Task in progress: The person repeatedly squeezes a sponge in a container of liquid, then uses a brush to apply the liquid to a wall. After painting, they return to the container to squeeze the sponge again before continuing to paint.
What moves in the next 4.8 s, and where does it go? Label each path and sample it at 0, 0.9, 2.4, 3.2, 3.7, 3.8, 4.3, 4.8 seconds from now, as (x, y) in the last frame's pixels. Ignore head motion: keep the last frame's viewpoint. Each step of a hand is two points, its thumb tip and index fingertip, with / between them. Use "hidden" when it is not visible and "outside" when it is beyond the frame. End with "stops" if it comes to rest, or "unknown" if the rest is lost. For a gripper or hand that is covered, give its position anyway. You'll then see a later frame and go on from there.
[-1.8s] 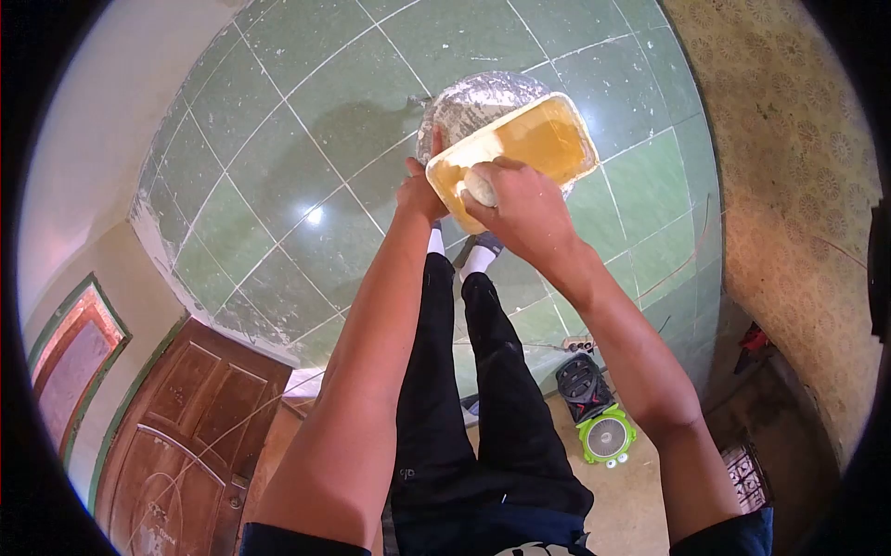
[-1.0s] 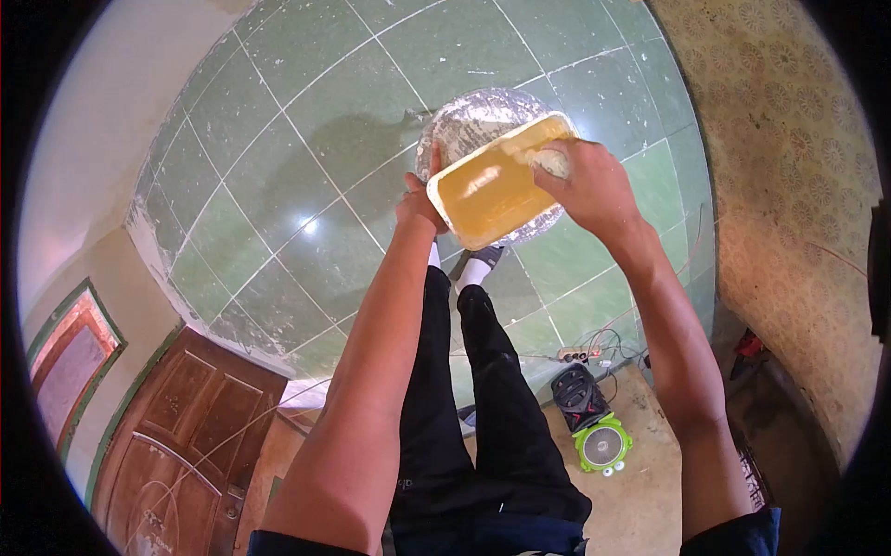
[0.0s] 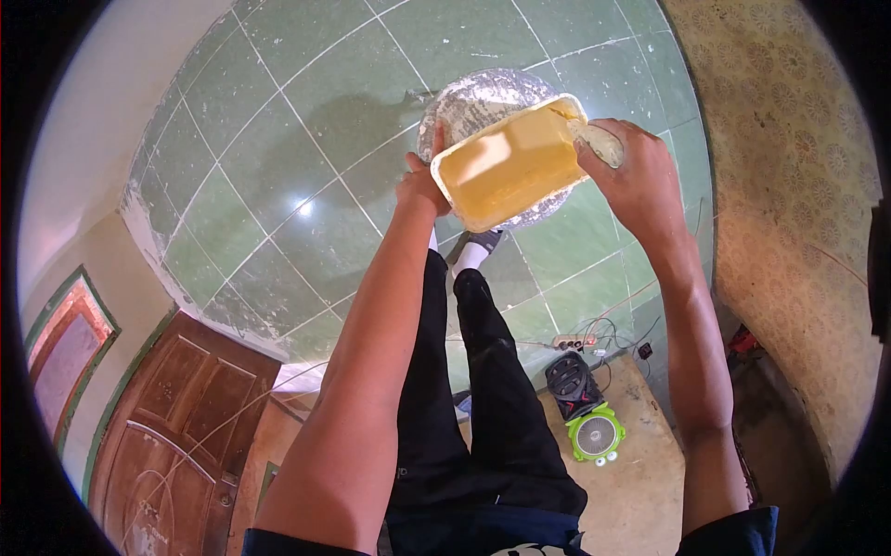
paint-covered brush: (597, 140) (485, 185) (479, 184) (501, 201) (566, 152) (567, 147) (504, 172) (529, 174)
right hand: (584, 146)/(593, 130) (476, 198)/(496, 177) (465, 191)/(480, 175) (494, 211)/(506, 199) (554, 158)/(566, 145) (557, 155)/(568, 136) (493, 178)/(511, 156) (515, 185)/(531, 171)

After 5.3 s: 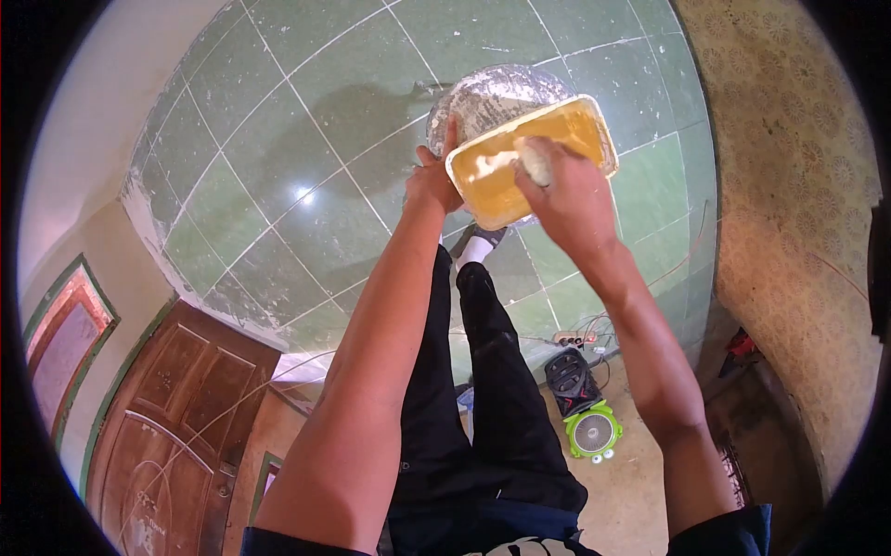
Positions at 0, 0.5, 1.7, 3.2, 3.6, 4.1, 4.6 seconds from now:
paint-covered brush: (533, 160) (545, 177) (545, 175) (569, 145) (533, 157) (548, 159) (518, 168)
right hand: (519, 166)/(533, 147) (530, 186)/(538, 172) (531, 185)/(540, 164) (559, 150)/(568, 128) (523, 162)/(530, 135) (540, 168)/(543, 141) (511, 181)/(514, 155)

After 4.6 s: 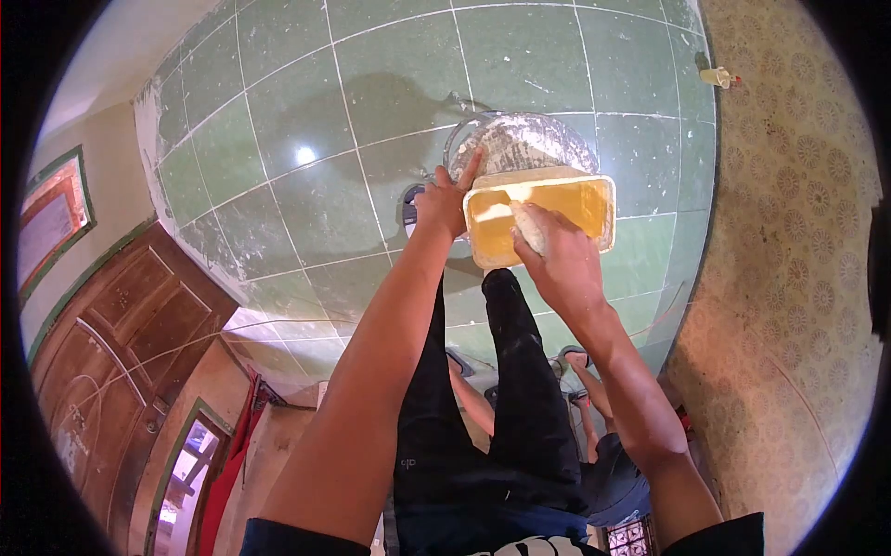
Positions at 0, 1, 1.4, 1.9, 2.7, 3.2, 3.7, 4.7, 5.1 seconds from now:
paint-covered brush: (528, 225) (512, 238) (577, 226) (560, 210) (526, 240) (586, 213) (562, 217) (584, 218) (539, 217)
right hand: (518, 235)/(527, 210) (503, 243)/(514, 222) (571, 233)/(582, 213) (551, 212)/(564, 191) (516, 248)/(528, 234) (575, 216)/(586, 198) (551, 221)/(562, 200) (572, 222)/(582, 204) (526, 222)/(542, 199)

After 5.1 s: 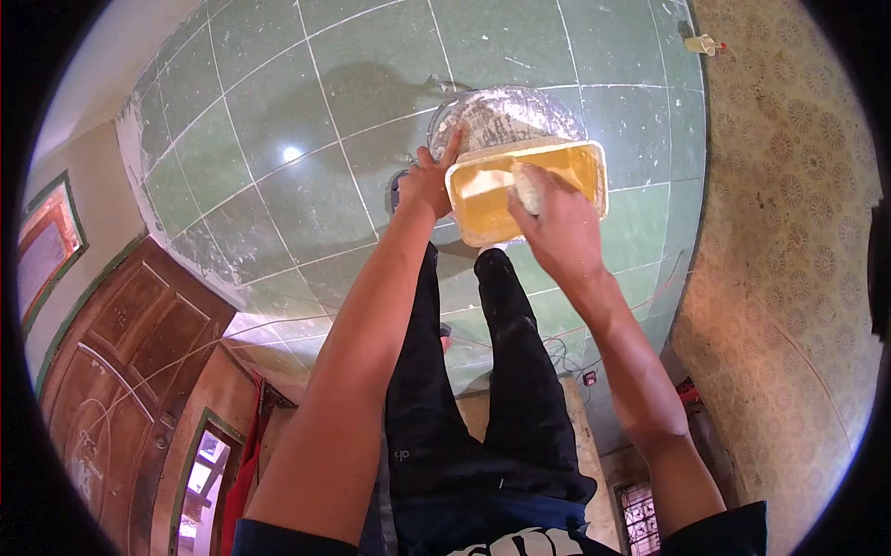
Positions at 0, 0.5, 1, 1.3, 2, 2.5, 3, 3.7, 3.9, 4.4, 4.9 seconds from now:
paint-covered brush: (526, 188) (502, 212) (586, 184) (577, 177) (500, 212) (586, 197) (553, 180) (508, 214) (557, 196) (540, 180) (520, 213)
right hand: (513, 193)/(528, 169) (491, 218)/(501, 198) (575, 190)/(584, 173) (566, 177)/(578, 157) (488, 219)/(498, 196) (577, 202)/(585, 186) (543, 184)/(556, 161) (495, 223)/(510, 207) (546, 201)/(554, 188) (528, 185)/(542, 162) (511, 223)/(522, 207)

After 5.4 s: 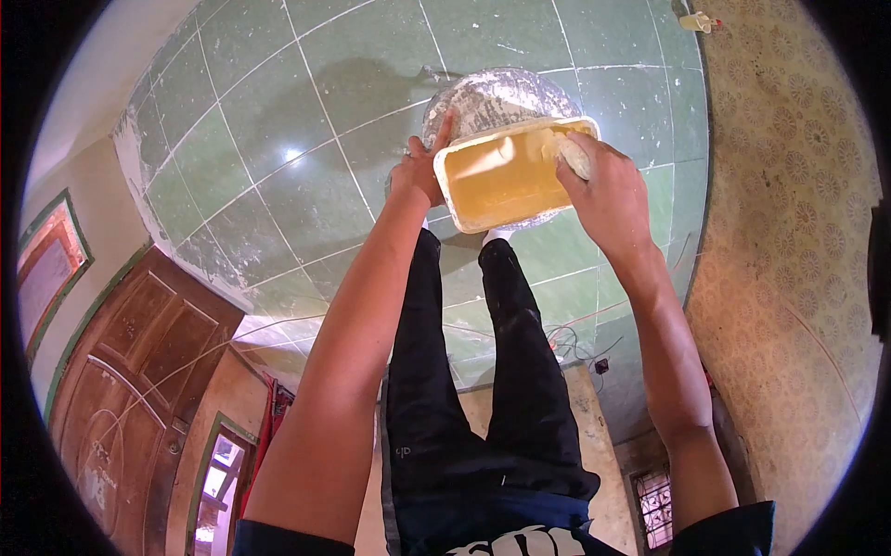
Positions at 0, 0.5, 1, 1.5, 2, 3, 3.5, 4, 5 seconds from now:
paint-covered brush: (572, 156) (491, 183) (529, 186) (559, 164) (480, 200) (531, 166) (484, 200) (573, 162) (515, 190)
right hand: (562, 159)/(572, 142) (483, 197)/(494, 164) (520, 196)/(530, 183) (547, 165)/(557, 145) (472, 209)/(485, 186) (520, 177)/(535, 148) (472, 214)/(482, 190) (560, 168)/(572, 150) (501, 201)/(512, 185)

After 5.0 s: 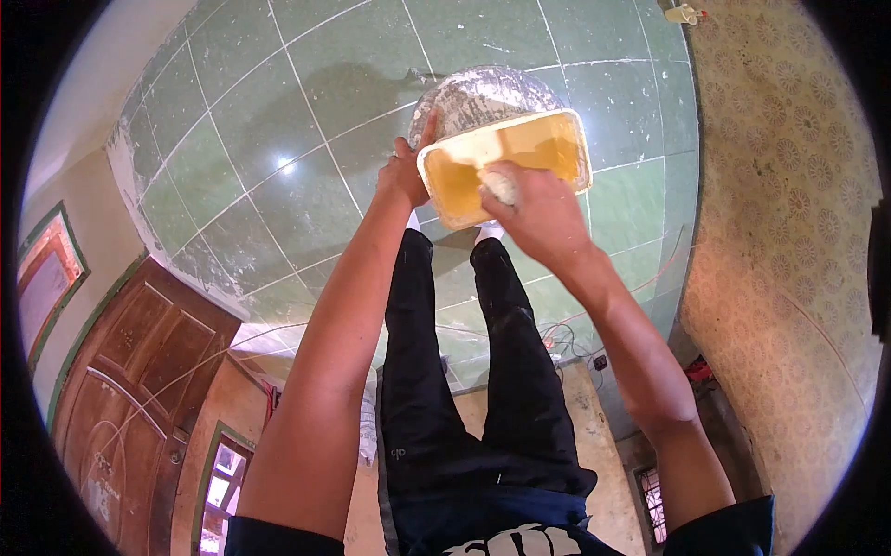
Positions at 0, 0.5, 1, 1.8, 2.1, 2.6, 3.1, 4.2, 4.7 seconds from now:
paint-covered brush: (498, 185) (546, 153) (462, 198) (547, 172) (555, 160) (509, 192) (466, 170) (482, 186) (530, 158)
right hand: (484, 196)/(496, 180) (535, 160)/(547, 132) (450, 209)/(461, 181) (535, 178)/(547, 161) (542, 163)/(556, 137) (496, 192)/(515, 174) (446, 177)/(462, 157) (467, 189)/(477, 169) (519, 162)/(520, 136)

